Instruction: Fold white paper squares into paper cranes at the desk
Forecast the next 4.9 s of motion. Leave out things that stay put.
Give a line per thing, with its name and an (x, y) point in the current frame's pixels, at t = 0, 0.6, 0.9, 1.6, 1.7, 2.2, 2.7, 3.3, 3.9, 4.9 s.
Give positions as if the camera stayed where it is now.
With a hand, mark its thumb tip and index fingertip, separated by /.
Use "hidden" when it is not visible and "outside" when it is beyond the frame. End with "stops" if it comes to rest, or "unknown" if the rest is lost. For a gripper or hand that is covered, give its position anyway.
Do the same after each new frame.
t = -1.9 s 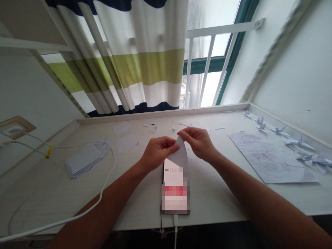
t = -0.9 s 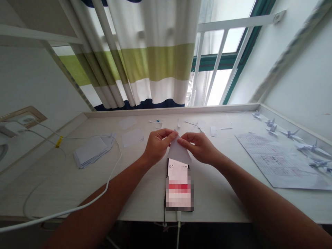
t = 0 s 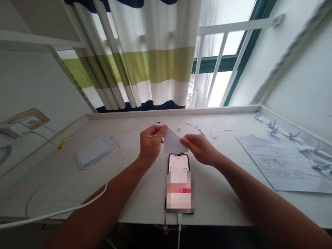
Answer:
folded white paper: (173, 142) (183, 123) (177, 132) (178, 135) (178, 136) (178, 135) (180, 132) (181, 131) (181, 132) (184, 132)
left hand: (169, 124)/(168, 130) (177, 133)/(173, 132) (180, 134)/(175, 129) (180, 133)/(180, 132) (180, 133)/(180, 133) (181, 134)/(180, 133) (182, 137)/(182, 137) (185, 139)/(182, 141) (184, 140)/(182, 143) (188, 146)/(184, 148)
right hand: (178, 139)/(185, 150) (191, 127)/(192, 117) (187, 132)/(188, 119) (186, 132)/(184, 136) (186, 131)/(183, 135) (188, 131)/(183, 134) (192, 125)/(186, 131) (185, 133)/(184, 140) (204, 117)/(200, 123) (188, 129)/(191, 138)

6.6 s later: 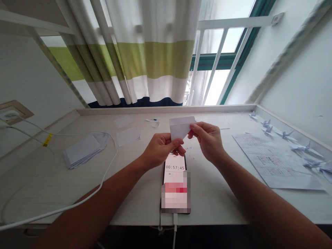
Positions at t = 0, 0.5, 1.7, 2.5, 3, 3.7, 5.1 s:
folded white paper: (180, 128) (178, 136) (177, 155) (177, 140) (174, 134) (175, 130) (174, 140)
left hand: (185, 139)/(184, 144) (172, 136)/(164, 145) (177, 144)/(176, 148) (176, 135)/(173, 135) (174, 134)/(175, 127) (172, 133)/(172, 123) (176, 138)/(175, 137)
right hand: (190, 124)/(189, 130) (186, 126)/(181, 131) (176, 143)/(176, 148) (181, 132)/(182, 139) (183, 127)/(181, 133) (183, 133)/(181, 126) (181, 133)/(181, 136)

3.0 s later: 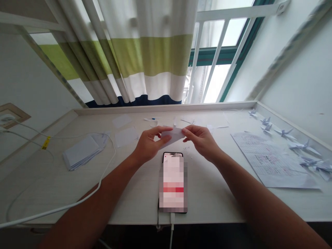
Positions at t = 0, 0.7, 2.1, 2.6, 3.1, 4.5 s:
folded white paper: (172, 136) (173, 131) (171, 142) (174, 146) (178, 148) (178, 147)
left hand: (172, 136)/(172, 128) (169, 134)/(169, 125) (173, 140)/(173, 138) (177, 143)/(175, 141) (180, 147)/(179, 146) (177, 144)/(177, 145)
right hand: (180, 129)/(179, 134) (180, 135)/(178, 128) (178, 135)/(178, 138) (179, 134)/(180, 136) (179, 135)/(179, 135) (178, 137)/(178, 139)

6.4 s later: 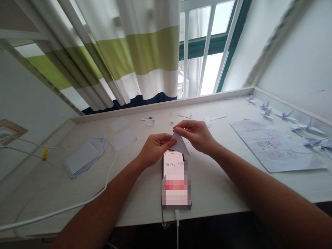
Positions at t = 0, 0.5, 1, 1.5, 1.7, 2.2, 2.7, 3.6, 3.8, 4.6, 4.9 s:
folded white paper: (180, 144) (180, 142) (180, 139) (178, 140) (179, 141) (178, 143) (173, 131) (169, 136) stops
left hand: (179, 141)/(179, 140) (179, 142)/(178, 142) (179, 143)/(177, 147) (174, 137)/(174, 142) (174, 138)/(174, 143) (175, 138)/(172, 147) (172, 134)/(169, 136) (170, 134)/(171, 135) (171, 134)/(172, 134) (168, 131)/(168, 129) (168, 131)/(167, 127)
right hand: (173, 130)/(174, 131) (174, 128)/(175, 130) (174, 129)/(176, 134) (172, 133)/(174, 136) (170, 135)/(174, 138) (173, 130)/(176, 136) (180, 119)/(178, 122) (172, 132)/(168, 128) (171, 132)/(168, 129) (170, 132)/(167, 131) (170, 133)/(168, 132)

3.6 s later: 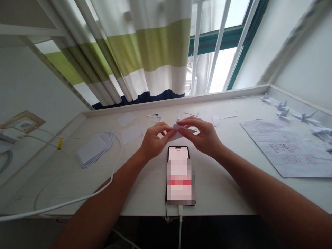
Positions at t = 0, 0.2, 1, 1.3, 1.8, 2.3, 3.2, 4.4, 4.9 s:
left hand: (177, 131)/(177, 132) (178, 131)/(178, 131) (175, 127)/(174, 126) (175, 127)/(174, 124) (175, 129)/(177, 126) (172, 125)/(172, 124) (175, 131)/(177, 129) (174, 126)/(175, 129) (176, 129)/(176, 121)
right hand: (179, 129)/(175, 125) (178, 129)/(175, 126) (177, 128)/(174, 127) (177, 129)/(174, 129) (178, 128)/(176, 131) (179, 128)/(178, 129) (180, 130)/(179, 132) (182, 125)/(182, 135) (181, 126)/(177, 125)

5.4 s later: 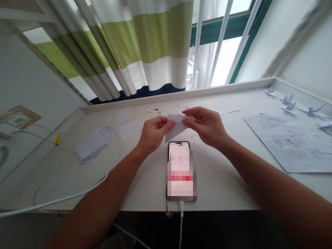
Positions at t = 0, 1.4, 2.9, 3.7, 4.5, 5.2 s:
folded white paper: (176, 126) (176, 123) (166, 121) (177, 126) (175, 126) (172, 120)
left hand: (177, 121)/(175, 120) (174, 122)/(175, 116) (166, 119)/(168, 123) (176, 126)/(176, 128) (173, 125)/(172, 126) (174, 120)/(166, 107)
right hand: (182, 121)/(182, 114) (183, 121)/(180, 121) (196, 109)/(193, 109) (184, 123)/(181, 126) (183, 125)/(179, 126) (180, 125)/(174, 122)

